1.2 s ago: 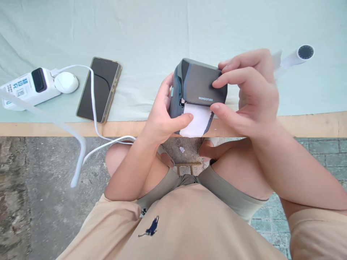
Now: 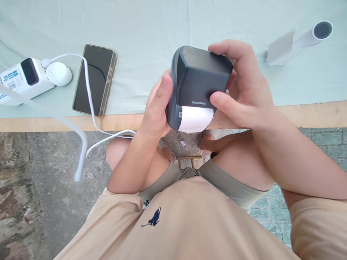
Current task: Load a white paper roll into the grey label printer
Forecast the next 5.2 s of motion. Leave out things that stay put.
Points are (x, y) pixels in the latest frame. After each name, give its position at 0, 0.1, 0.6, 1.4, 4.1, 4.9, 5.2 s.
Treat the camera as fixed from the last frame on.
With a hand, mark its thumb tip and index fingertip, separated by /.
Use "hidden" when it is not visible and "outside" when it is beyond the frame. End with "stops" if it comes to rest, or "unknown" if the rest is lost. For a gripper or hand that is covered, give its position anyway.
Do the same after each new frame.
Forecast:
grey label printer: (198, 87) (198, 86) (198, 84) (197, 80) (195, 85) (194, 81) (198, 82)
thick white paper roll with narrow core: (195, 118) (195, 118) (194, 116) (200, 89) (242, 76) stops
thin white paper roll with wide black core: (299, 43) (299, 43) (299, 43) (299, 43) (216, 62) (195, 90) (199, 94)
left hand: (165, 70)/(195, 71) (157, 66)/(195, 72) (165, 69)/(189, 77) (183, 82)/(192, 59) (181, 74)/(191, 62) (190, 88)/(190, 66) (196, 101)/(190, 59)

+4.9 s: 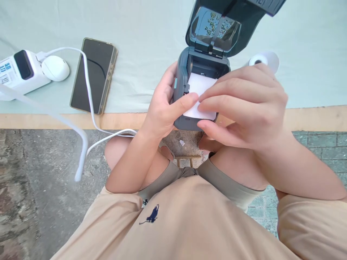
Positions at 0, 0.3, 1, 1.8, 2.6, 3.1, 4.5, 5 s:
grey label printer: (201, 81) (204, 81) (204, 88) (203, 86) (203, 86) (202, 80) (205, 84) (207, 84)
thick white paper roll with narrow core: (257, 65) (257, 65) (257, 65) (257, 65) (257, 65) (257, 65) (257, 65) (275, 58)
thin white paper roll with wide black core: (202, 90) (205, 94) (198, 121) (200, 115) (199, 115) (204, 88) (329, 41) (329, 41)
left hand: (197, 88)/(197, 64) (203, 101)/(196, 57) (200, 93)/(197, 64) (169, 66)/(203, 65) (171, 67)/(196, 66) (181, 71)/(201, 52) (184, 68)/(202, 54) (185, 69)/(204, 55)

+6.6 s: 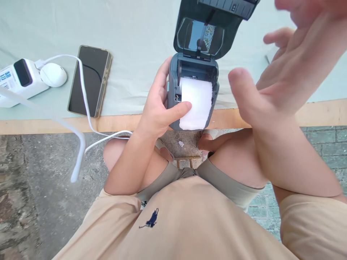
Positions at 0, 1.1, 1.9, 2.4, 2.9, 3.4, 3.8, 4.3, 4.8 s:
thick white paper roll with narrow core: (196, 97) (193, 121) (191, 115) (196, 91) (201, 85) (272, 42) (234, 63) stops
left hand: (193, 103)/(183, 56) (190, 89)/(190, 70) (166, 68)/(185, 60) (179, 81)/(186, 59) (179, 85)/(181, 60) (181, 81)/(180, 56) stops
right hand: (229, 80)/outside (202, 105)/(200, 66) (202, 110)/(197, 59) (212, 69)/(215, 59) (202, 95)/(199, 68) (247, 59)/(256, 39) (238, 75)/(252, 37) unknown

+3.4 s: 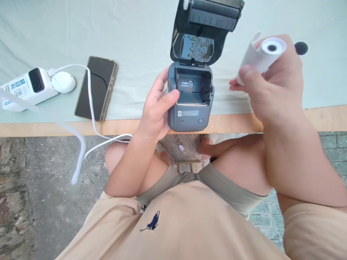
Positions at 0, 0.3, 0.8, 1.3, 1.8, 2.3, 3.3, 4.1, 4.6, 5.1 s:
grey label printer: (191, 88) (191, 89) (191, 89) (191, 89) (188, 92) (187, 91) (190, 98) (190, 98) (191, 96) (189, 93)
thick white paper roll with narrow core: (260, 58) (228, 75) stops
thin white paper roll with wide black core: (300, 49) (300, 49) (300, 49) (305, 33) (195, 90) (190, 99) (192, 119) (193, 115) (193, 113) (193, 98)
left hand: (180, 89)/(180, 68) (178, 90)/(179, 68) (180, 92)/(180, 69) (180, 91)/(180, 68) (181, 96)/(181, 71) (189, 105)/(182, 72) (184, 100)/(184, 79) (163, 78)/(188, 76) (162, 78)/(184, 78) (175, 86)/(182, 75)
right hand: (241, 71)/(249, 53) (234, 84)/(245, 52) unknown

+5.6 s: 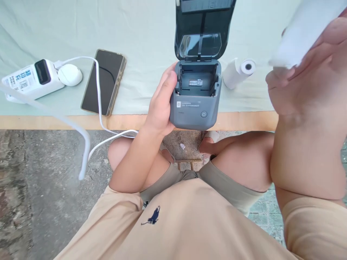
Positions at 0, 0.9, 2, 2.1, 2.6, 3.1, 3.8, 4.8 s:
grey label printer: (196, 87) (188, 80) (202, 90) (203, 92) (205, 95) (207, 92) (214, 96) (213, 100)
thick white paper roll with narrow core: (239, 73) (239, 73) (226, 82) (225, 82) (213, 86) (205, 99) (213, 108) (209, 126)
thin white paper roll with wide black core: (306, 30) hidden hidden hidden (283, 57) stops
left hand: (173, 71)/(191, 64) (160, 59)/(195, 64) (180, 75)/(213, 77) (180, 76)/(211, 79) (193, 81)/(210, 82) (195, 83)/(201, 78) (211, 110)/(205, 77) (207, 97)/(207, 83)
right hand: outside/(295, 8) (231, 85)/(242, 52) unknown

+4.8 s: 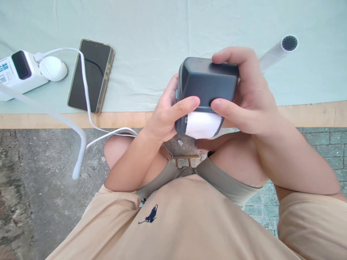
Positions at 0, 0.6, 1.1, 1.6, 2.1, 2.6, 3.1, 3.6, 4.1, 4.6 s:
grey label printer: (206, 96) (206, 94) (206, 91) (207, 90) (209, 93) (204, 85) (204, 83) (206, 86) (206, 88) (204, 88)
thick white paper roll with narrow core: (202, 124) (204, 121) (200, 118) (207, 97) (213, 101) (288, 56) (243, 74) (243, 74) (243, 74) hidden
thin white paper roll with wide black core: (278, 53) (278, 53) (278, 53) (278, 53) (278, 53) (278, 53) (278, 53) (322, 21) hidden (216, 85)
left hand: (200, 92)/(200, 77) (177, 76)/(204, 77) (176, 76)/(199, 80) (191, 81)/(205, 68) (195, 85)/(209, 69) (183, 76)/(202, 74) (182, 75)/(202, 76) (186, 75)/(206, 75) (197, 88)/(201, 68) (191, 85)/(199, 67)
right hand: (212, 107)/(212, 62) (216, 100)/(217, 58) (214, 106)/(220, 50) (258, 44)/(251, 51) (213, 103)/(214, 78) (257, 76)/(274, 54) (266, 68)/(285, 32) (298, 47)/outside (230, 83)/(233, 57) (224, 101)/(225, 98)

